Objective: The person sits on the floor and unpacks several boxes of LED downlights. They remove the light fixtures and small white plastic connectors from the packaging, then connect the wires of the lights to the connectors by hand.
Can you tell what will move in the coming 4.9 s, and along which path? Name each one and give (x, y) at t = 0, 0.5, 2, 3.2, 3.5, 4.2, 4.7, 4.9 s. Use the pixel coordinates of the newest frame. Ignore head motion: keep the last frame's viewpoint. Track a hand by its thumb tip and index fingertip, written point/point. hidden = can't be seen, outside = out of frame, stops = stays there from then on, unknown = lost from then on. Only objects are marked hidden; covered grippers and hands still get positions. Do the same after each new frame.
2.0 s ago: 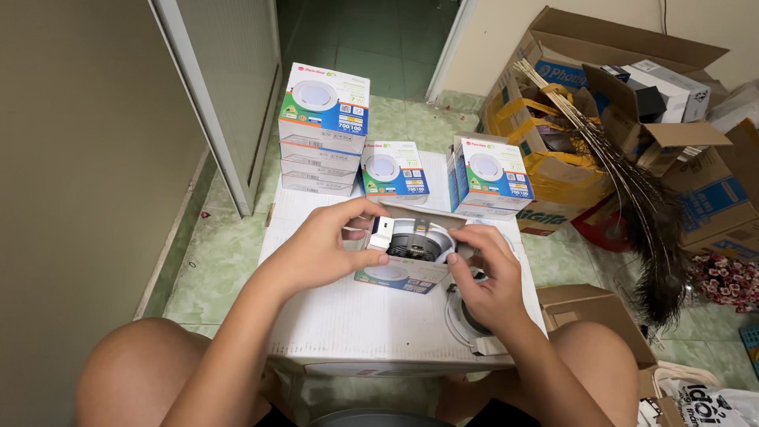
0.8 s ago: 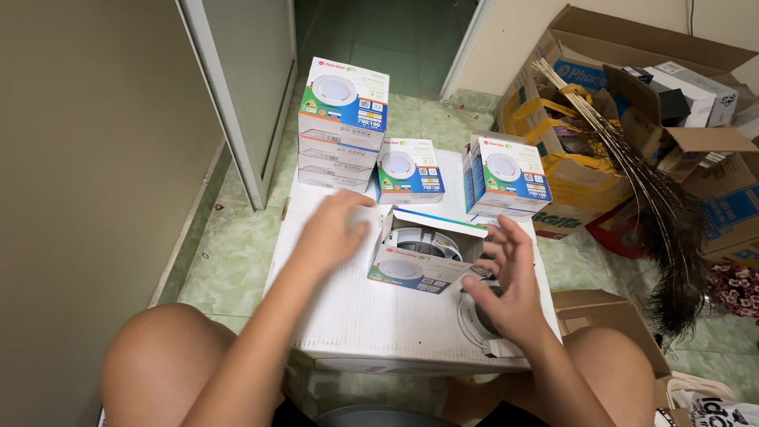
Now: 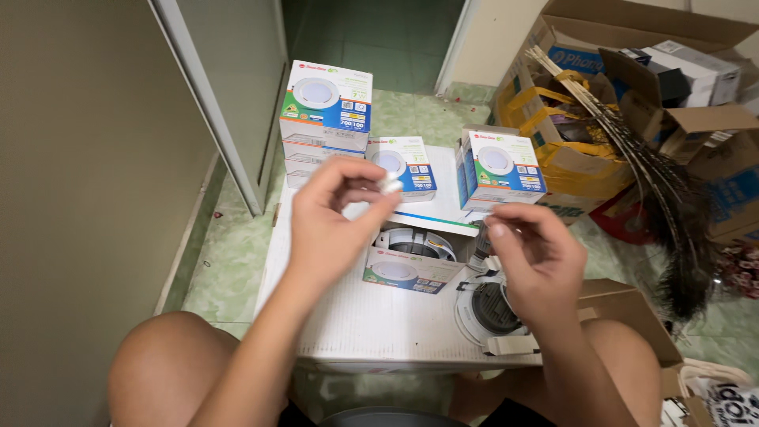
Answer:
small white plastic wire connector: (390, 185) (458, 200) (484, 203) (488, 199) stops
left hand: (397, 197)/(383, 175) (461, 207)/(454, 184) (481, 207)/(490, 192) (483, 208)/(486, 182) (485, 207)/(485, 187) (483, 206)/(488, 185) (480, 204)/(489, 178) (482, 210)/(486, 178)
right hand: (493, 229)/(501, 211) (461, 212)/(462, 187) (494, 216)/(491, 197) (493, 213)/(484, 215) (488, 216)/(481, 204) (492, 216)/(484, 204) (483, 220)/(489, 189) (480, 219)/(490, 190)

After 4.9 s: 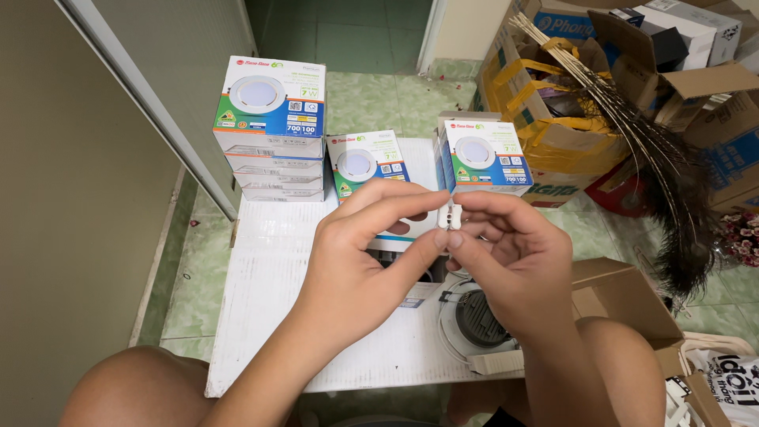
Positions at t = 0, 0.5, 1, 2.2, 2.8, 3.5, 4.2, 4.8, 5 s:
LED downlight carton: (420, 287) (420, 287) (420, 287) (420, 287) (420, 287) (420, 287) (390, 271) stops
small white plastic wire connector: (449, 216) (448, 219) (447, 224) (447, 223) (448, 226) (454, 246) (438, 286) hidden hidden
left hand: (445, 236)/(447, 197) (444, 236)/(449, 202) (458, 249)/(453, 205) (449, 241)/(446, 206) (455, 247)/(444, 213) (381, 223)/(394, 188) (365, 249)/(368, 256) (332, 243)/(367, 236) (364, 265)/(374, 244)
right hand: (449, 239)/(459, 203) (443, 240)/(460, 202) (447, 244)/(464, 212) (444, 243)/(459, 210) (445, 246)/(457, 217) (452, 262)/(459, 235) (452, 298)/(434, 280) (471, 253)/(458, 256) (426, 277)/(427, 229)

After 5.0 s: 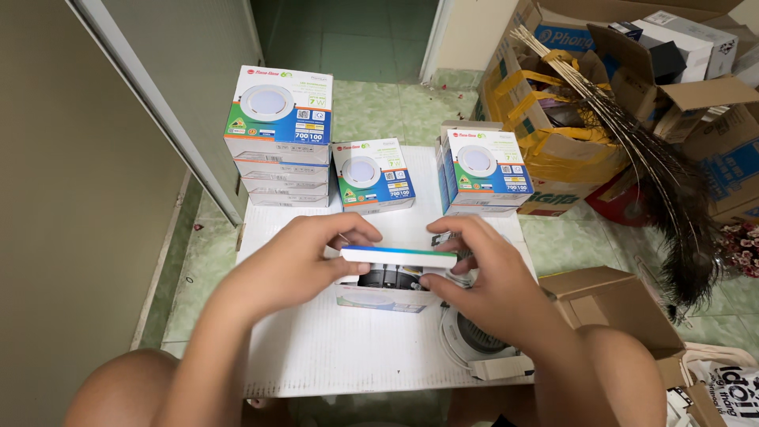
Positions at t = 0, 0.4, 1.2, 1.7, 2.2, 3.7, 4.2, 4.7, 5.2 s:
LED downlight carton: (393, 279) (389, 278) (384, 279) (390, 257) (367, 165) (382, 152) stops
round LED downlight with cable and driver: (483, 332) (483, 332) (483, 332) (483, 332) (483, 332) (483, 332) (489, 334) (449, 336) (377, 276)
left hand: (369, 269)/(379, 248) (374, 278)/(383, 263) (369, 280)/(365, 274) (334, 208)/(340, 218) (360, 231)/(337, 199) (373, 217)/(331, 192) (456, 328)/(466, 297) (424, 325)/(416, 316) (347, 247)/(364, 251)
right hand: (429, 282)/(430, 235) (426, 282)/(428, 272) (423, 302)/(416, 271) (427, 261)/(431, 237) (401, 153)/(413, 142) (445, 216)/(450, 193) (501, 348)/(530, 327) (487, 362)/(494, 312) (423, 307)/(435, 265)

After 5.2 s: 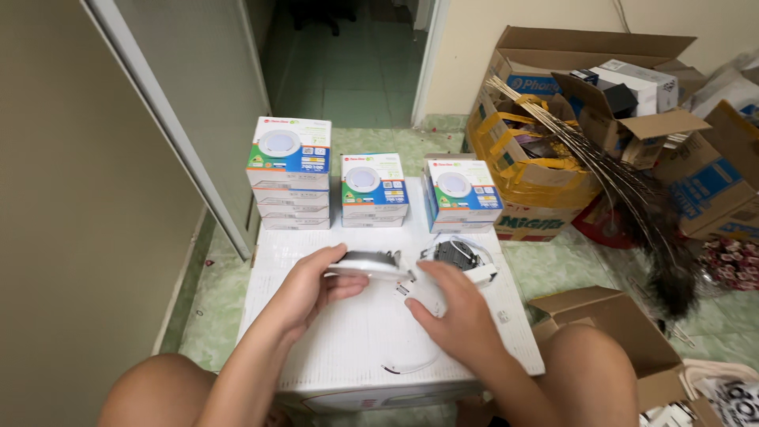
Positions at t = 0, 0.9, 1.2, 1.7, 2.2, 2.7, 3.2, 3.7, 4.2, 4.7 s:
round LED downlight with cable and driver: (369, 264) (398, 197) (408, 196) (410, 201) (409, 206) (411, 202) (414, 203) (409, 203) (413, 203) (418, 210)
left hand: (346, 247)/(360, 253) (365, 210)/(366, 206) (370, 209)/(370, 195) (369, 215)/(368, 191) (369, 214)/(368, 190) (369, 213)/(369, 189) (386, 226)/(374, 201) (386, 222)/(379, 231) (387, 222)/(376, 213) (383, 222)/(382, 192)
right hand: (412, 302)/(420, 265) (439, 209)/(447, 188) (451, 210)/(457, 193) (449, 217)/(461, 199) (447, 225)/(460, 205) (456, 224)/(449, 193) (448, 212)/(441, 203) (460, 213)/(442, 231) (457, 213)/(448, 221) (456, 216)/(459, 191)

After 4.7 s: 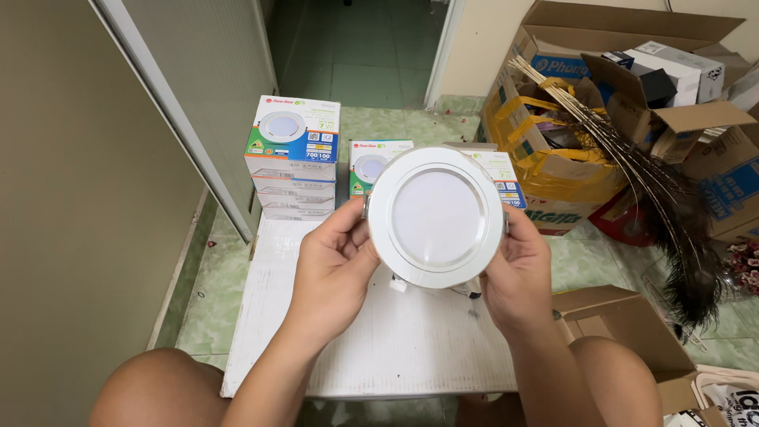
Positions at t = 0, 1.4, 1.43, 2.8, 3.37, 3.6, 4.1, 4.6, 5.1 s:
round LED downlight with cable and driver: (435, 218) (444, 214) (442, 213) (395, 210) (426, 200) (416, 196) (410, 219) (415, 196) (418, 200)
left hand: (393, 229)/(393, 194) (394, 227)/(391, 195) (392, 228)/(387, 194) (398, 233)/(364, 187) (391, 224)/(375, 179) (385, 229)/(370, 186) (391, 229)/(379, 210) (398, 225)/(370, 186) (398, 226)/(376, 182)
right hand: (477, 224)/(482, 193) (488, 221)/(488, 196) (487, 219)/(487, 195) (428, 219)/(428, 198) (451, 229)/(466, 175) (450, 225)/(454, 208) (440, 229)/(439, 229) (444, 233)/(461, 191) (449, 237)/(469, 189)

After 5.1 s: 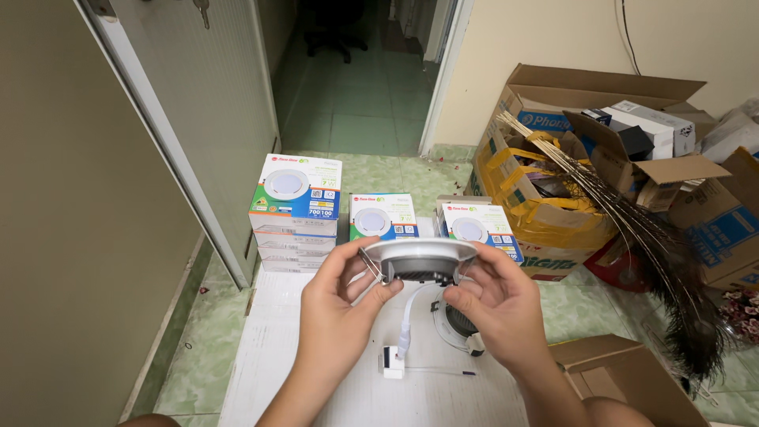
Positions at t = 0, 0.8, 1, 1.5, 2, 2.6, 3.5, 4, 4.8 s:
round LED downlight with cable and driver: (419, 259) (421, 273) (425, 265) (431, 271) (426, 263) (433, 268) (420, 259) (428, 264) (437, 269)
left hand: (399, 286)/(377, 241) (375, 276)/(374, 254) (372, 269)/(378, 262) (379, 266)/(384, 277) (389, 280)/(387, 273) (441, 317)/(422, 288) (383, 280)/(384, 276) (388, 284)/(397, 289) (404, 288)/(415, 287)
right hand: (450, 294)/(467, 247) (465, 273)/(451, 265) (481, 268)/(456, 276) (487, 266)/(457, 286) (465, 288)/(470, 261) (435, 309)/(448, 313) (456, 283)/(450, 280) (462, 297)/(460, 298) (457, 302)/(472, 261)

